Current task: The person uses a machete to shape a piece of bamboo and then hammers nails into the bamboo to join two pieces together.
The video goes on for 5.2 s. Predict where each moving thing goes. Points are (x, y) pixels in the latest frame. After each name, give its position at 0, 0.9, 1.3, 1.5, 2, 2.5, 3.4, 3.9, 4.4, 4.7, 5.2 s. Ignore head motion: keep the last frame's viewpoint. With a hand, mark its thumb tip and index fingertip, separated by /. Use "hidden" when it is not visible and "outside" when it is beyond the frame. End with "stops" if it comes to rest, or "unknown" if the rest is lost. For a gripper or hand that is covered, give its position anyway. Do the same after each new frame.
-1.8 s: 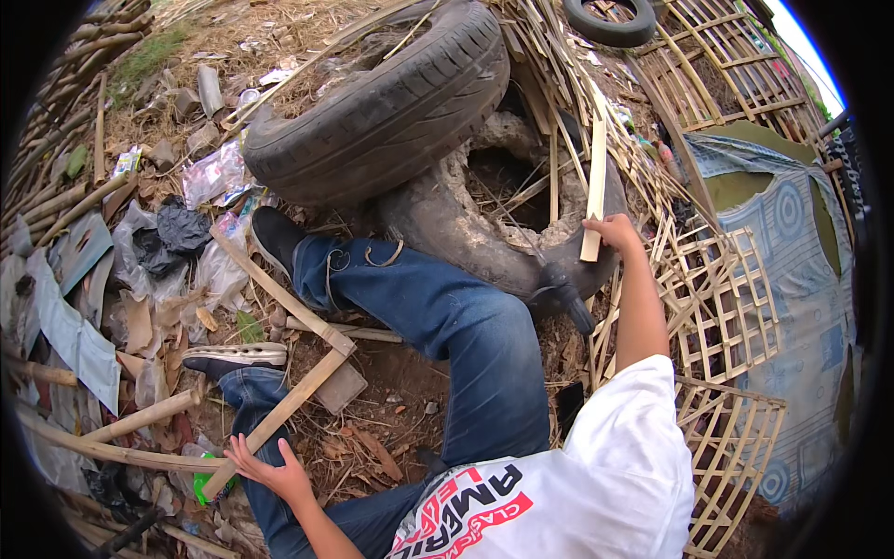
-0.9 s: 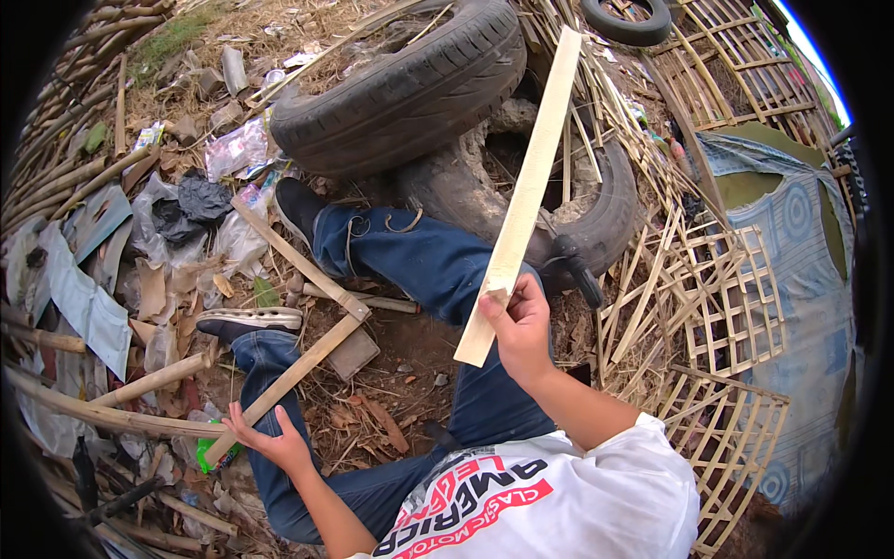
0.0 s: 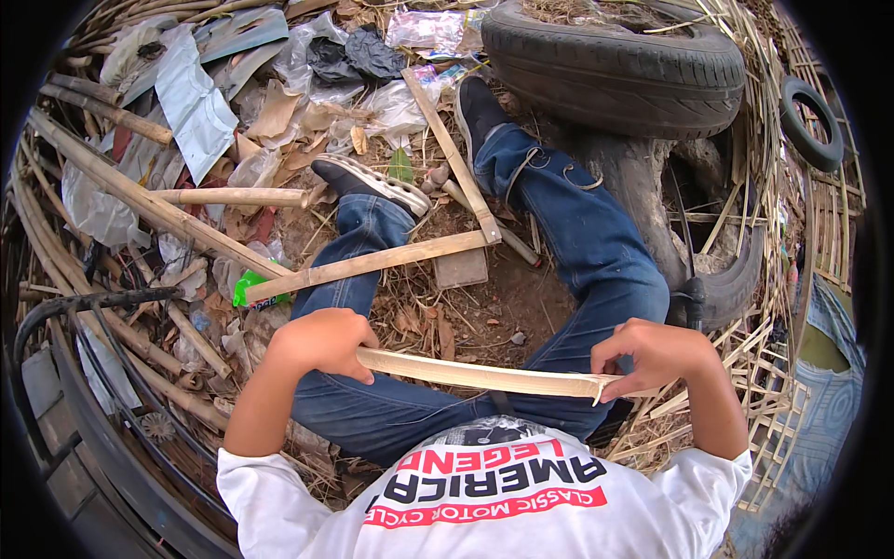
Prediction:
flat pale bamboo strip: (486, 379) (479, 195) (473, 194) (486, 202) (538, 239) (534, 233) (542, 256) (385, 316) (337, 350) (327, 341) (375, 333)
machete with black handle: (689, 252) (687, 247) (728, 227) (575, 176) (530, 158) (558, 184) (598, 104) (526, 129) (415, 261) stops
left hand: (365, 383)/(359, 357) (440, 344)/(443, 320) (464, 348)/(443, 334) (473, 362)/(453, 347) (493, 389)/(470, 371) (489, 395)/(470, 373) (481, 374)/(504, 308) (203, 537)/(280, 541) (219, 469)/(297, 429) (325, 439)/(316, 298) (261, 400)/(270, 350)
right hand: (605, 402)/(602, 383) (683, 312)/(683, 311) (692, 324)/(703, 317) (673, 300)/(694, 269) (666, 235)/(670, 206) (683, 205)/(693, 189) (704, 204)/(714, 182) (590, 259)/(603, 238) (463, 345)/(467, 333) stops

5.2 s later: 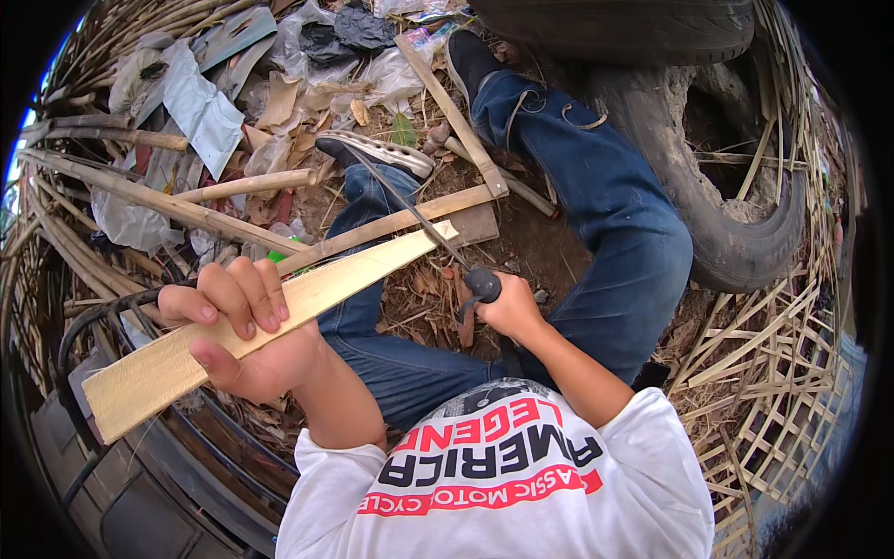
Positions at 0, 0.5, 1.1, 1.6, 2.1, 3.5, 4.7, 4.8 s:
flat pale bamboo strip: (296, 300) (307, 309) (329, 330) (312, 328) (319, 326) (324, 306) (311, 316) (308, 314)
machete with black handle: (425, 224) (431, 218) (417, 247) (430, 230) (418, 229) (444, 210) (434, 224) (430, 223)
left hand: (187, 356)/(213, 320) (204, 367)/(227, 346) (244, 409)/(255, 385) (201, 416)/(227, 384) (224, 428)/(240, 386) (219, 400)/(244, 369) (204, 400)/(237, 374) (194, 394)/(227, 366)
right hand: (477, 305)/(480, 290) (481, 308)/(482, 294) (476, 330)/(481, 315) (484, 314)/(484, 297) (480, 321)/(482, 304) (487, 311)/(494, 297) stops

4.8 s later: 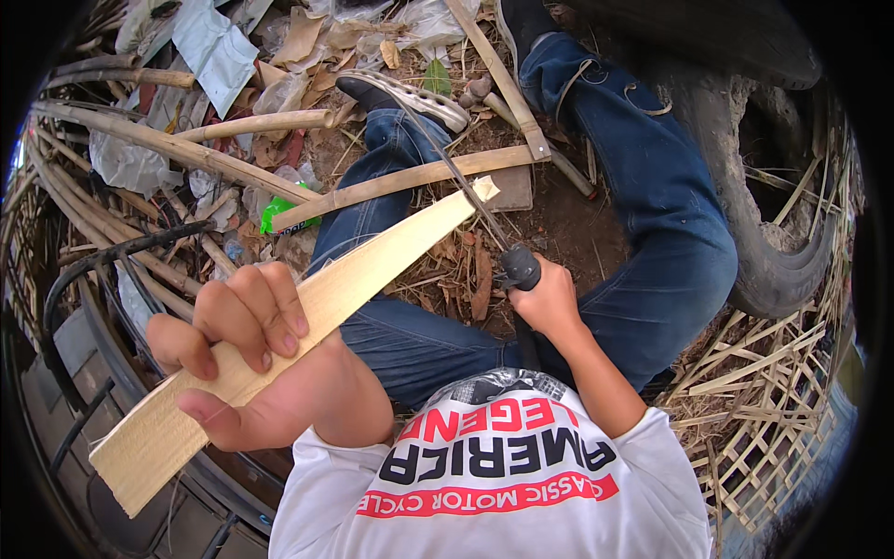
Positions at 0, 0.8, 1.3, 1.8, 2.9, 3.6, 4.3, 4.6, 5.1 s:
flat pale bamboo strip: (324, 300) (351, 332) (369, 322) (288, 272) (251, 235) (193, 226) (241, 176) (289, 178) (208, 296)
machete with black handle: (462, 182) (466, 197) (458, 192) (463, 183) (459, 181) (427, 180) (455, 180) (469, 188) (433, 187)
left hand: (171, 419)/(213, 366) (208, 543)/(219, 463) (240, 499)/(234, 398) (218, 541)/(78, 323) (138, 502)/(78, 400) (147, 522)/(83, 440) (145, 521)/(83, 437) (144, 499)/(86, 406) (254, 485)/(106, 343)
right hand: (516, 280)/(522, 269) (512, 297)/(517, 282) (506, 287)/(509, 276) (508, 287)/(515, 275) (504, 278)/(507, 266) (495, 274)/(501, 264) (508, 274)/(512, 263) (515, 280)/(520, 271) (504, 291)/(507, 273)

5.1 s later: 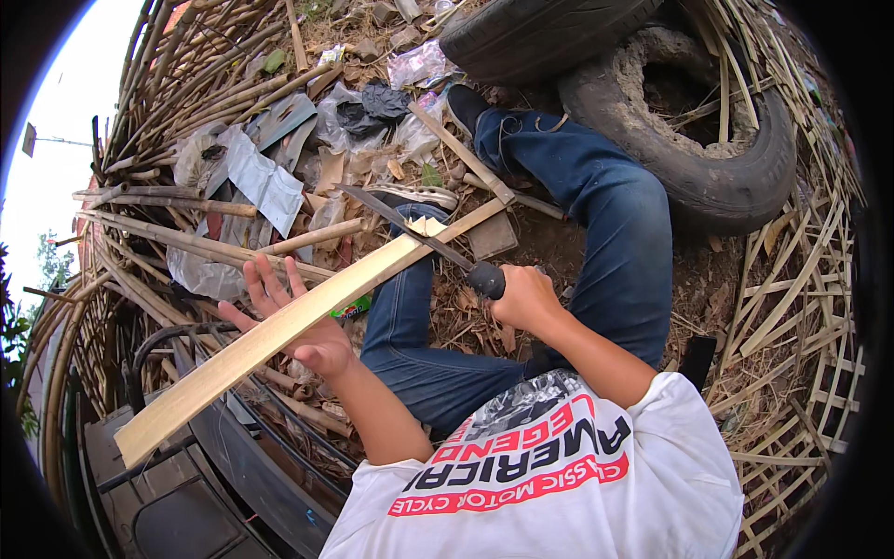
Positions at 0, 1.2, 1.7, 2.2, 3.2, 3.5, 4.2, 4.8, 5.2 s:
flat pale bamboo strip: (286, 326) (310, 325) (321, 322) (329, 306) (422, 228) (444, 194) (429, 187) (482, 194) (498, 196)
machete with black handle: (426, 240) (381, 252) (392, 222) (386, 186) (462, 71) (481, 22) (397, 89) (446, 171) (447, 162)
left hand: (293, 355)/(224, 299) (226, 368)/(263, 369) (228, 367)/(260, 372) (230, 368)/(255, 370) (436, 285)/(381, 260) (392, 286)/(383, 275) (440, 260)/(436, 271) (443, 300)/(464, 298) (475, 315)/(473, 302)
right hand: (498, 301)/(500, 290) (487, 308)/(488, 284) (490, 285)/(494, 262) (474, 293)/(472, 280) (433, 184)/(442, 183) (460, 132)/(464, 128) (502, 175)/(496, 148) (579, 149)/(556, 113) (586, 144)/(563, 104)

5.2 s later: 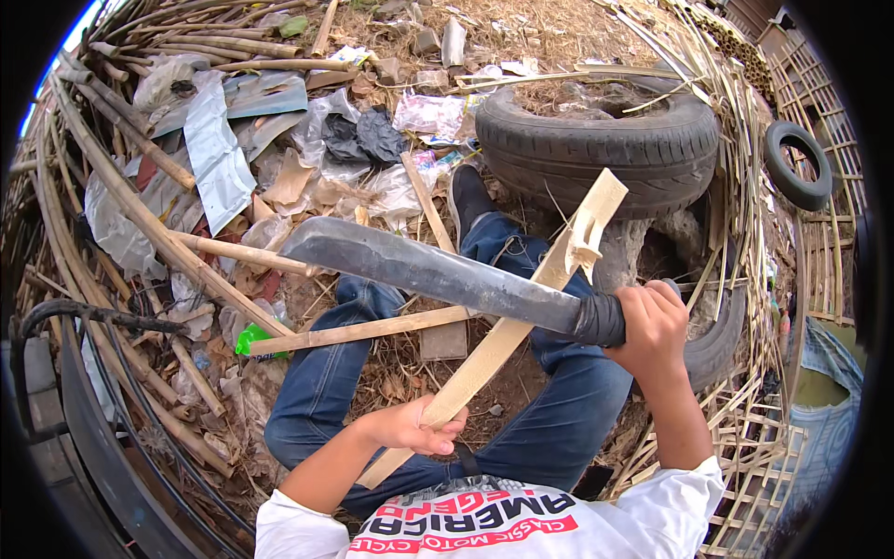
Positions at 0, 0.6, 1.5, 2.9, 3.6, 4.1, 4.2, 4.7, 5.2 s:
flat pale bamboo strip: (503, 338) (510, 343) (489, 319) (466, 330) (502, 352) (515, 348) (517, 354) (495, 326) (508, 350)
machete with black handle: (468, 282) (517, 196) (569, 158) (671, 128) (512, 228) (547, 199) (515, 259) (519, 208) (511, 240)
left hand: (450, 452)/(442, 431) (469, 457)/(446, 435) (451, 444)/(429, 418) (427, 447)/(409, 421) (458, 450)/(436, 430) (467, 456)/(445, 430) (464, 459)/(442, 434) (452, 447)/(429, 421) (457, 456)/(437, 432)
right hand: (608, 328)/(621, 298) (634, 301)/(649, 275) (655, 277)/(666, 260) (702, 239)/(713, 227) (635, 300)/(647, 279) (651, 291)/(663, 274) (653, 293)/(663, 276) (640, 320)/(656, 293) (639, 301)/(651, 281)

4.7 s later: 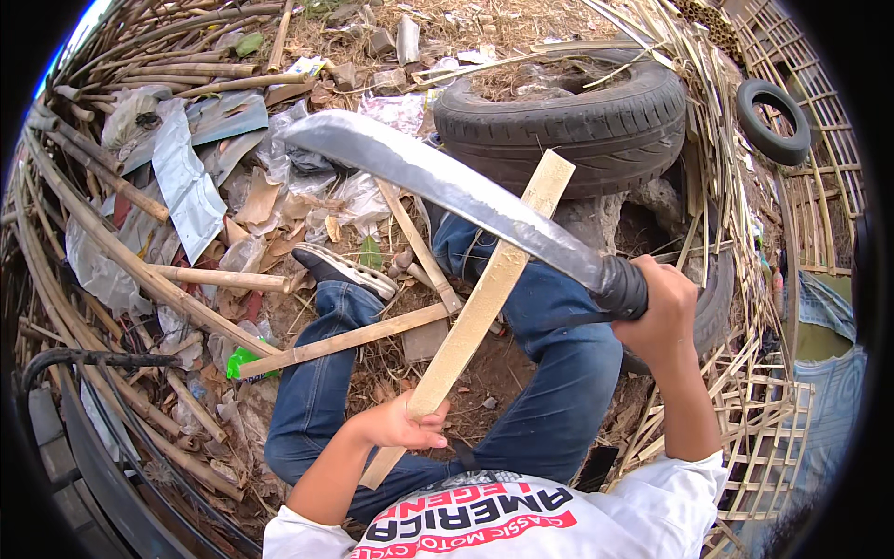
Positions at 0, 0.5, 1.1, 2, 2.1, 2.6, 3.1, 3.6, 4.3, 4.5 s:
flat pale bamboo strip: (474, 321) (490, 344) (470, 313) (486, 317) (480, 323) (438, 326) (396, 284) (426, 335) (280, 275) (244, 316)
machete with black handle: (482, 200) (478, 233) (436, 263) (419, 338) (426, 322) (673, 139) (377, 244) (487, 124) (402, 247) (406, 244)
left hand: (445, 448)/(419, 424) (452, 456)/(427, 434) (456, 429)/(431, 413) (467, 435)/(439, 420) (469, 432)/(440, 418) (437, 434)/(412, 415) (418, 416)/(391, 396) (419, 463)/(395, 438) (362, 332)/(371, 349) (340, 329)/(370, 340)
right hand: (622, 300)/(635, 271) (619, 281)/(629, 258) (571, 343)/(578, 315) (555, 345)/(553, 317) (561, 332)/(563, 306) (690, 252)/(700, 242) (517, 349)/(523, 323) (600, 204)/(612, 184) (478, 376)/(490, 361) (462, 387)/(471, 368)

